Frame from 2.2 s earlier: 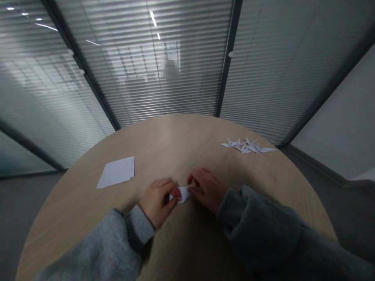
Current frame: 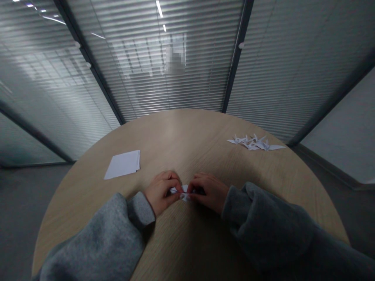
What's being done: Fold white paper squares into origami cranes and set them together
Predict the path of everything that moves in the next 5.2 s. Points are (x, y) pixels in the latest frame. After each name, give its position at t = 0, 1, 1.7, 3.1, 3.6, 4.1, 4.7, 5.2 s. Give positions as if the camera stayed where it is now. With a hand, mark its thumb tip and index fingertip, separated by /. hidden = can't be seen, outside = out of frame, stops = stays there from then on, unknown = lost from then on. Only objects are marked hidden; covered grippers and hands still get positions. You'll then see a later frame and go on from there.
partly folded white origami paper: (185, 193) (185, 192) (189, 192) (190, 192) (188, 192) (189, 192) (184, 190) (183, 183)
left hand: (182, 193)/(181, 197) (177, 192)/(181, 190) (184, 194)/(184, 196) (185, 194)/(189, 188) (183, 195)/(188, 188) (181, 192)/(188, 187) (175, 182)/(180, 183) (179, 181)/(183, 181)
right hand: (186, 197)/(189, 195) (194, 193)/(190, 190) (200, 191)/(194, 193) (208, 187)/(205, 190) (199, 188)/(197, 192) (204, 186)/(203, 189) (197, 196)/(183, 188) (191, 184)/(185, 184)

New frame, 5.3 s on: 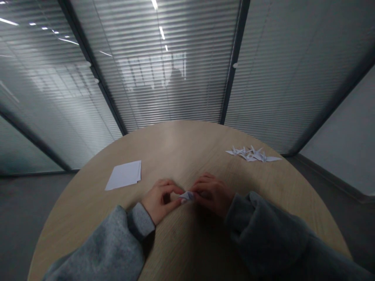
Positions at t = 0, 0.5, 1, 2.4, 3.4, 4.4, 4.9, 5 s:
partly folded white origami paper: (186, 196) (189, 201) (190, 203) (189, 205) (188, 205) (185, 203) stops
left hand: (183, 198)/(184, 197) (183, 202)/(182, 205) (183, 203)/(181, 206) (175, 205)/(181, 205) (176, 204)/(185, 201) (177, 198)/(178, 198) (173, 201)/(182, 199) (173, 202)/(182, 200)
right hand: (192, 194)/(190, 197) (189, 197)/(192, 198) (191, 196)/(195, 200) (199, 202)/(187, 199) (199, 199)/(192, 200) (198, 203)/(189, 199) stops

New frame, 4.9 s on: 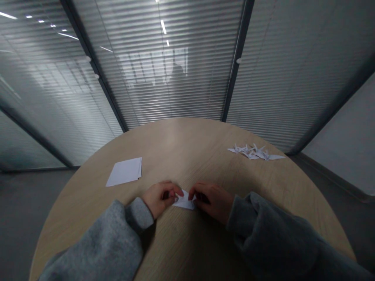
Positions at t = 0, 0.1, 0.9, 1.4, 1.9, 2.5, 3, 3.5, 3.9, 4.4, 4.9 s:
left hand: (174, 198)/(182, 197) (173, 199)/(182, 197) (173, 205)/(183, 199) (173, 202)/(182, 200) (170, 205)/(182, 200) (166, 204)/(179, 195) (167, 206)/(173, 205) (168, 209)/(174, 206) (169, 209)/(174, 205) (174, 205)/(175, 205) (169, 210)/(175, 205)
right hand: (199, 202)/(189, 201) (199, 202)/(189, 202) (193, 211)/(182, 216) (194, 210)/(186, 218) (201, 210)/(189, 221) (187, 208)/(187, 203) (185, 217)/(186, 205) stops

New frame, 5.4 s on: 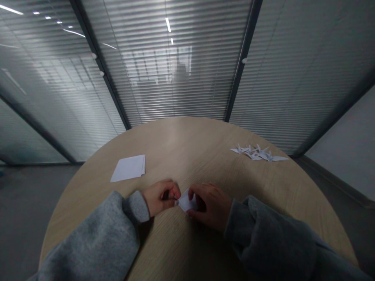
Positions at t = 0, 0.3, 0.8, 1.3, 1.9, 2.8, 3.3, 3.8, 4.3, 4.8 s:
left hand: (176, 203)/(178, 201) (178, 201)/(177, 200) (181, 200)/(177, 197) (181, 202)/(181, 198) (180, 202)/(181, 204) (187, 201)/(186, 199) (187, 197)/(182, 199) stops
right hand: (190, 212)/(190, 201) (188, 212)/(189, 201) (186, 212)/(187, 202) (190, 211)/(190, 202) (193, 211)/(190, 204) (198, 204)/(198, 204) (197, 204)/(194, 197) (199, 204)/(189, 194) (200, 202)/(190, 195) (200, 199)/(190, 194)

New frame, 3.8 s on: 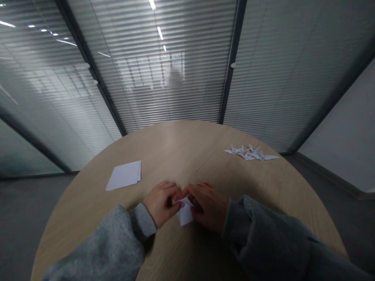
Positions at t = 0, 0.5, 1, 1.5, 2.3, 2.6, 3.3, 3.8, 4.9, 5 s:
partly folded white origami paper: (186, 211) (186, 211) (187, 211) (188, 206) (192, 194) (193, 191) stops
left hand: (181, 203)/(178, 204) (182, 203)/(179, 204) (181, 203)/(179, 205) (182, 203)/(179, 201) (188, 215)/(196, 207) (190, 215)/(198, 206) (190, 216)/(198, 206) (188, 216)/(197, 205) (191, 215)/(193, 203) (190, 215)/(193, 203)
right hand: (195, 208)/(185, 199) (196, 206)/(186, 200) (196, 203)/(185, 199) (196, 201)/(189, 198) (197, 191)/(194, 189) (194, 184)/(194, 186) (197, 176)/(192, 179) (198, 201)/(190, 183) (196, 195)/(191, 181) (196, 195)/(190, 181)

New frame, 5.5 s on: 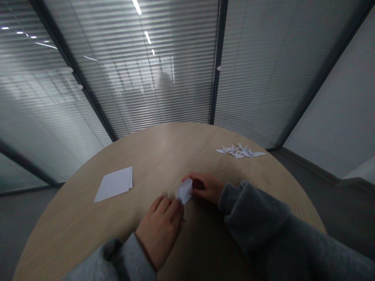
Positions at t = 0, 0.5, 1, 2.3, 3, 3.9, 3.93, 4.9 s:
left hand: (181, 218)/(183, 210) (185, 216)/(188, 202) (174, 207)/(184, 200) (181, 209)/(186, 195) (183, 210)/(185, 194) (183, 211)/(185, 194) (183, 211)/(186, 194) (192, 218)/(186, 196)
right hand: (191, 193)/(182, 184) (190, 191)/(182, 183) (191, 188)/(185, 187) (192, 186)/(188, 187) (194, 187)/(188, 191) (194, 195)/(186, 189) (194, 195)/(186, 189) (196, 195)/(187, 192)

